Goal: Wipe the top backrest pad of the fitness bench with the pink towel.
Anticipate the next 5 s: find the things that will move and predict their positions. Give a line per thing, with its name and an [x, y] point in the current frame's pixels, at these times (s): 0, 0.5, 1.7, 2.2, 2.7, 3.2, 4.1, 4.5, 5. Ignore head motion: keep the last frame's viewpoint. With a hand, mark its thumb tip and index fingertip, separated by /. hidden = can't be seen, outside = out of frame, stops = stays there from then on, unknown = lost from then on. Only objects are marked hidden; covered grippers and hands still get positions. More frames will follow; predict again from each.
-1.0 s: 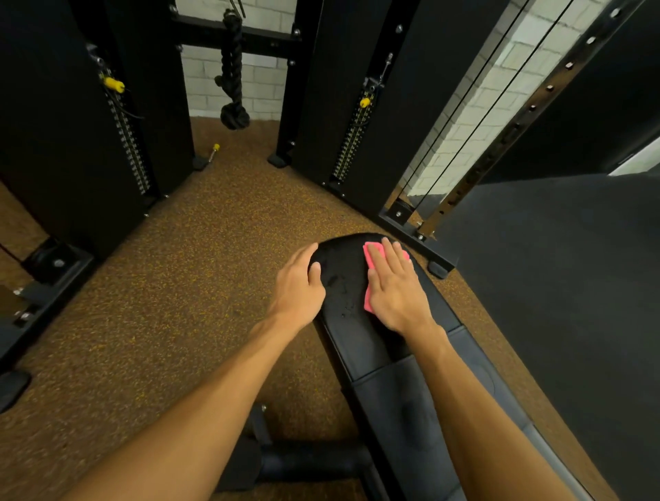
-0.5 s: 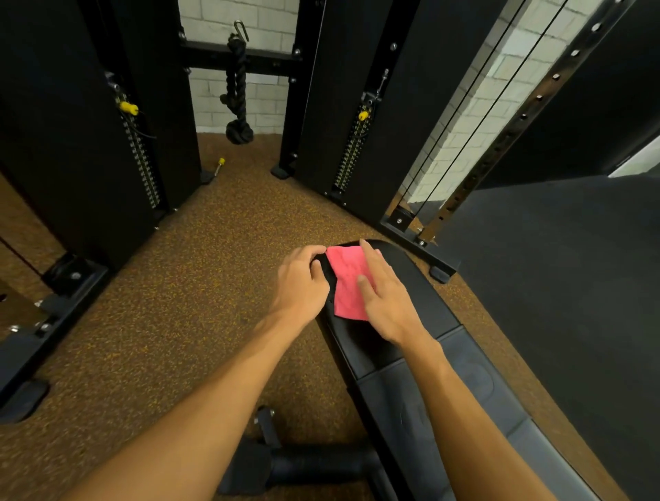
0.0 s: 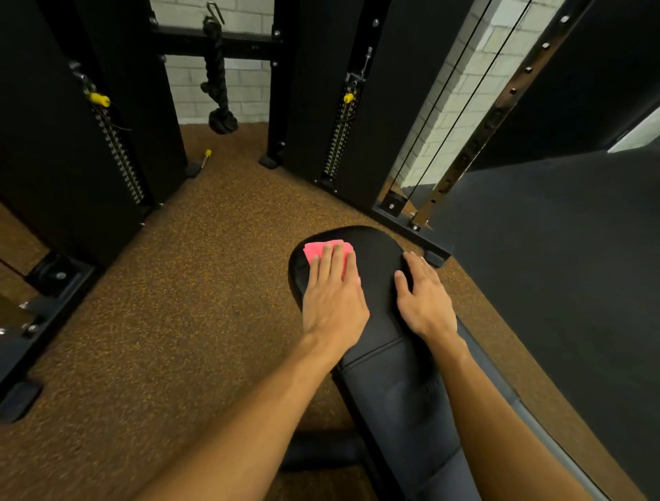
pink towel: [328, 260] [321, 246] [306, 275] [308, 312] [309, 301] [303, 280] [363, 262] [359, 299] [346, 306]
left hand: [354, 279]/[344, 246] [342, 266]/[331, 230] [329, 290]/[309, 258] [304, 299]/[289, 291] [304, 290]/[282, 276] [294, 269]/[285, 258] [372, 280]/[380, 253] [359, 311]/[358, 279] [336, 315]/[305, 314]
right hand: [400, 270]/[407, 252] [404, 269]/[406, 252] [403, 274]/[405, 257] [402, 272]/[405, 255] [402, 272]/[406, 255] [401, 272]/[405, 255] [403, 274]/[405, 257] [382, 285]/[380, 269] [366, 295]/[375, 278]

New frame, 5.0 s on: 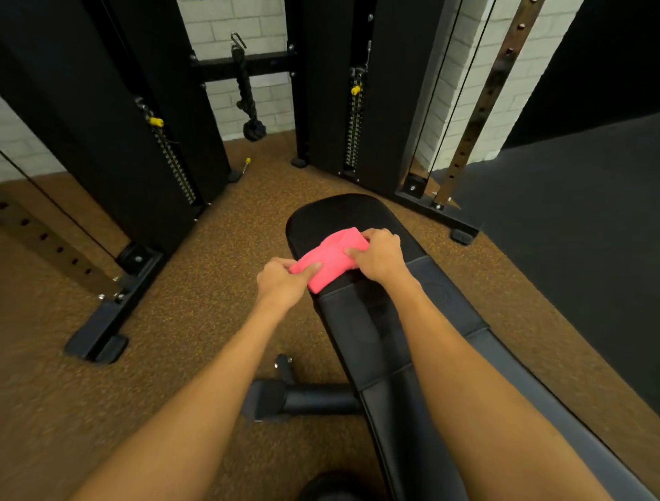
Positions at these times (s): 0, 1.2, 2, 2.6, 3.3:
pink towel: [331, 257] [293, 265] [269, 367] outside outside
left hand: [318, 262]/[297, 264] [263, 262]/[268, 250] [242, 345]/[254, 328] outside outside
right hand: [347, 247]/[360, 235] [311, 269]/[318, 257] [305, 382]/[316, 361] outside outside

